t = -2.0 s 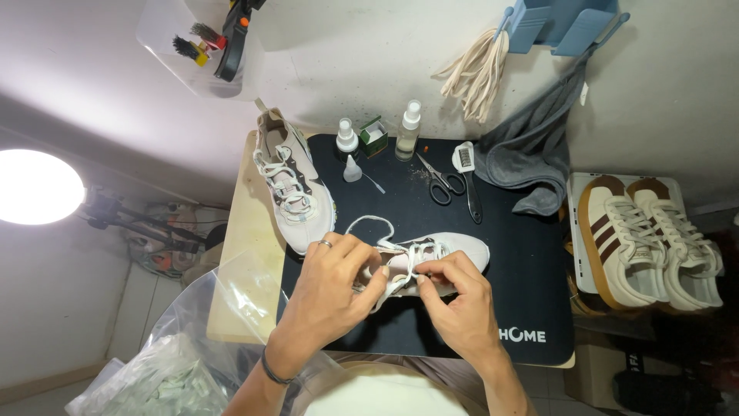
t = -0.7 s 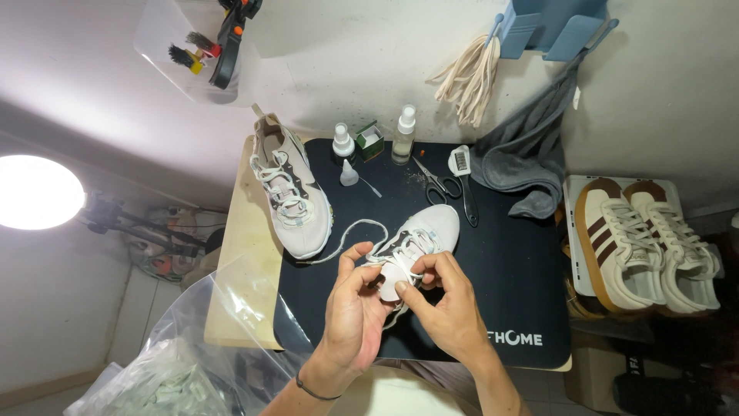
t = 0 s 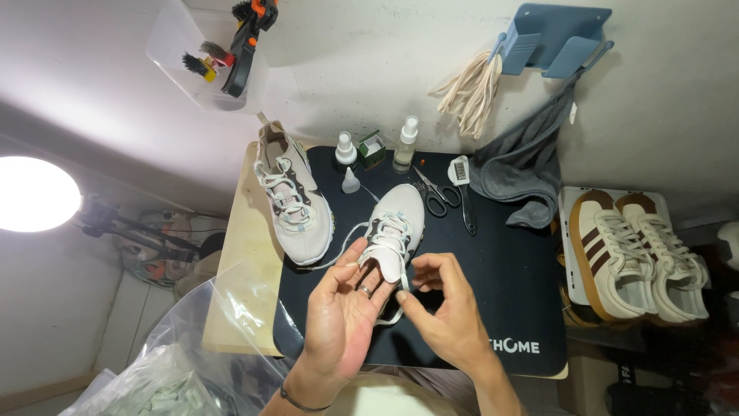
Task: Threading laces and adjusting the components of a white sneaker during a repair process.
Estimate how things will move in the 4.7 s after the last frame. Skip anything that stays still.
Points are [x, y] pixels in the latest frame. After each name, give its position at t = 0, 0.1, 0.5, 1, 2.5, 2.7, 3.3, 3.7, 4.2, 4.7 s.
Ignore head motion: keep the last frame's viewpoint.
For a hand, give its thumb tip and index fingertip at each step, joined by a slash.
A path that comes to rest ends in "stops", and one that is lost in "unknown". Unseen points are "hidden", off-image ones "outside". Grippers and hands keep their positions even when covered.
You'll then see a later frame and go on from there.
white sneaker: [390, 245] [389, 245] [388, 245] [396, 246] [385, 244] [386, 246] [382, 251] [382, 264] stops
white shoelace: [390, 245] [390, 245] [386, 239] [399, 232] [394, 243] [392, 243] [378, 265] [383, 274] [397, 218] [406, 204]
left hand: [353, 265]/[364, 240] [356, 273]/[364, 243] [363, 279]/[379, 247] [387, 245]/[391, 242] [385, 250]/[379, 247] [374, 253]/[375, 248] [364, 275]/[364, 272] [363, 275]/[370, 273] [369, 227]/[368, 219] [377, 211]/[405, 186]
right hand: [402, 294]/[412, 268] [387, 292]/[405, 254] [391, 271]/[401, 250] [406, 274]/[418, 243] [365, 302]/[371, 274] [366, 307]/[383, 312] [390, 291]/[397, 255] [387, 270]/[396, 272] [433, 229]/[430, 217] [432, 202]/[423, 188]

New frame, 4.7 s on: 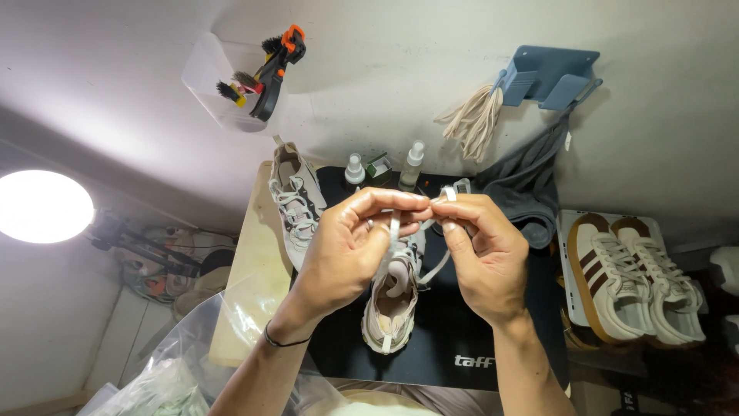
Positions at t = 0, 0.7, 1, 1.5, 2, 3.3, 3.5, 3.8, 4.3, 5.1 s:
white shoelace: [421, 220] [445, 158] [442, 158] [436, 155] [444, 174] [430, 247] [433, 253] [427, 255] [408, 264] [406, 261]
left hand: [395, 225]/[421, 203] [416, 162]/[411, 155] [427, 163]/[430, 153] [433, 155]/[432, 149] [439, 159]/[449, 148] [405, 286]/[396, 279] [405, 282]/[391, 278] [409, 248]/[392, 259] [388, 272]/[418, 261] [395, 267]/[390, 268]
right hand: [444, 218]/[436, 205] [461, 179]/[470, 163] [443, 163]/[445, 156] [457, 147]/[451, 137] [419, 194]/[420, 207] [435, 228]/[424, 239] [439, 238]/[426, 248] [428, 256]/[425, 254] [406, 267]/[403, 266] [416, 268]/[414, 247]

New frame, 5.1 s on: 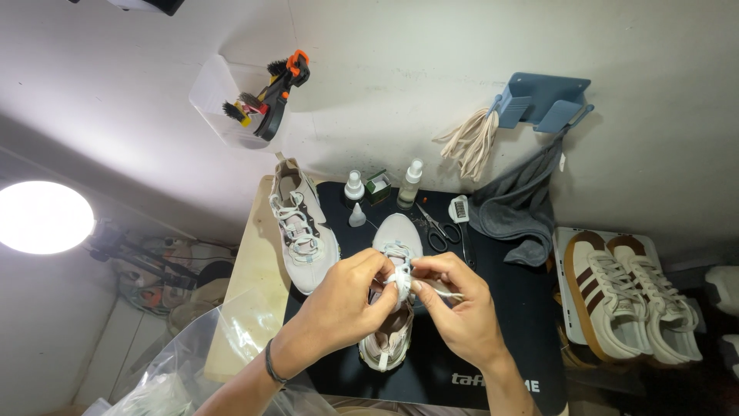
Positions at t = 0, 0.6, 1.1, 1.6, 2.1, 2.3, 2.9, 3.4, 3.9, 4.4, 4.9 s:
white sneaker: [390, 291] [390, 291] [390, 291] [389, 283] [393, 282] [390, 282] [394, 282] [404, 291] [391, 303] [402, 306] [408, 302]
white shoelace: [403, 281] [398, 284] [395, 284] [391, 309] [394, 288] [390, 301] [420, 288] stops
left hand: [393, 285]/[388, 286] [391, 279]/[384, 283] [392, 272]/[385, 272] [381, 273]/[376, 273] [383, 294]/[386, 271] [382, 295]/[382, 265] [368, 298]/[378, 272] [389, 285]/[382, 272] [386, 240]/[407, 244] [410, 249]/[416, 255] [407, 245]/[419, 243]
right hand: [413, 286]/[411, 266] [402, 284]/[390, 276] [380, 304]/[381, 272] [393, 321]/[387, 321] [399, 326]/[386, 325] [405, 313]/[398, 307] [413, 300]/[415, 271] [442, 303]/[425, 259] [413, 349]/[412, 263] [396, 239]/[403, 230] [405, 239]/[410, 231]

